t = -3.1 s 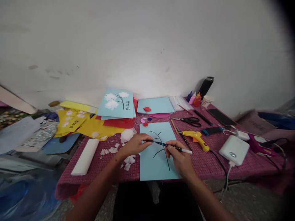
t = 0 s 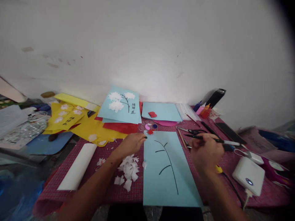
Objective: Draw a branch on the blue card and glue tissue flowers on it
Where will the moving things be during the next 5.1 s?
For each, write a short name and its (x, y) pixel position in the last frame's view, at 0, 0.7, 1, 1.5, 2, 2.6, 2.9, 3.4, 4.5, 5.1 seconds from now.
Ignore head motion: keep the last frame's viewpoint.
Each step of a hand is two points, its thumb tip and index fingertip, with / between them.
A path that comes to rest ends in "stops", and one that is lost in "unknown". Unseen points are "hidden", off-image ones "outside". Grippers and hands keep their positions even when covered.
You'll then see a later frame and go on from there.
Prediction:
black marker pen with white end: (213, 140) (173, 147) (171, 146) (175, 146) (175, 146) (173, 145) (172, 146) (185, 159) stops
black marker cap: (145, 138) (147, 143) stops
right hand: (195, 134)/(190, 140) (167, 145)/(165, 146) (168, 146)/(165, 146) (170, 145)/(168, 147) (170, 145)/(168, 146) (168, 146)/(166, 144) (167, 146)/(165, 144) (178, 158)/(176, 156) stops

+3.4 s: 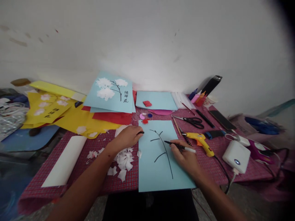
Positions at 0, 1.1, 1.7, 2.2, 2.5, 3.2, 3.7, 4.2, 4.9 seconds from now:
black marker pen with white end: (180, 146) (181, 147) (182, 147) (188, 150) (188, 158) (180, 153) (178, 144) (182, 145) (187, 158)
right hand: (173, 146)/(171, 143) (174, 146)/(172, 145) (174, 146)/(172, 145) (179, 150)/(177, 148) (181, 155)/(177, 152) (173, 150)/(170, 147) (171, 144)/(169, 143) (174, 146)/(172, 145) (178, 158)/(176, 160)

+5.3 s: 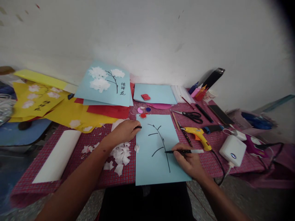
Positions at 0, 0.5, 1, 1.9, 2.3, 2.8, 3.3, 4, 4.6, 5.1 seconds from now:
black marker pen with white end: (184, 152) (184, 152) (184, 152) (184, 152) (188, 151) (180, 134) (164, 130) (140, 111) (128, 113) (128, 113)
black marker cap: (139, 127) (139, 127) (139, 127) (139, 128) (139, 128) (141, 128) (145, 129) (129, 115) hidden hidden
left hand: (140, 129)/(140, 129) (140, 129)/(140, 130) (140, 129)/(140, 130) (140, 129)/(140, 130) (140, 129)/(140, 130) (143, 130)/(145, 129) (144, 131)/(147, 130) (130, 117)/(131, 119) (123, 118)/(120, 120) (124, 120)/(118, 123)
right hand: (176, 151)/(173, 153) (176, 152)/(174, 154) (176, 153)/(174, 156) (176, 153)/(175, 155) (179, 150)/(177, 153) (172, 133)/(169, 129) (157, 130)/(156, 129) (174, 134)/(171, 131) (195, 145)/(191, 142) (200, 139)/(202, 135)

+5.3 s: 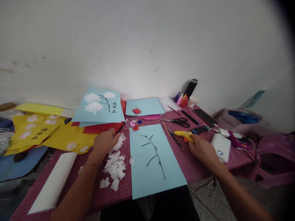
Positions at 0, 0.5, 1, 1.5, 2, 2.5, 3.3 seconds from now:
left hand: (119, 134)/(113, 136) (122, 130)/(120, 134) (114, 132)/(118, 130) (117, 134)/(116, 137) (116, 134)/(115, 137) (115, 134)/(113, 137) (116, 145)/(118, 144)
right hand: (191, 141)/(191, 137) (184, 140)/(184, 136) (164, 137)/(163, 135) (153, 135)/(153, 138) (164, 127)/(162, 130) (164, 141)/(162, 143) (188, 140)/(190, 137)

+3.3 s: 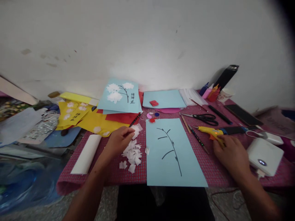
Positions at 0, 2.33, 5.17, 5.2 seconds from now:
yellow hot glue gun: (212, 133) (188, 125) stops
right hand: (214, 140)/(217, 137) (187, 134)/(184, 134) (187, 136)/(182, 135) (187, 136)/(182, 135)

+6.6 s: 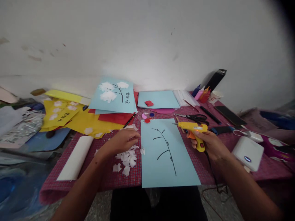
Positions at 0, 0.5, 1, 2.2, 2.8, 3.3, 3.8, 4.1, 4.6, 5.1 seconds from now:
yellow hot glue gun: (195, 128) (198, 129) (197, 131) (199, 130) (202, 129) stops
small white tissue petal: (143, 152) (145, 152) (145, 142) (163, 129) (170, 130) stops
left hand: (138, 139)/(141, 140) (143, 148)/(144, 152) (142, 142)/(142, 144) (162, 128)/(163, 130) (169, 129)/(170, 132) (169, 129)/(170, 132) (170, 129)/(171, 132) (171, 129)/(171, 133) (170, 130)/(170, 134) (171, 126)/(172, 129)
right hand: (193, 131)/(190, 134) (196, 133)/(192, 135) (195, 135)/(192, 138) (197, 134)/(193, 137) (200, 132)/(196, 136) stops

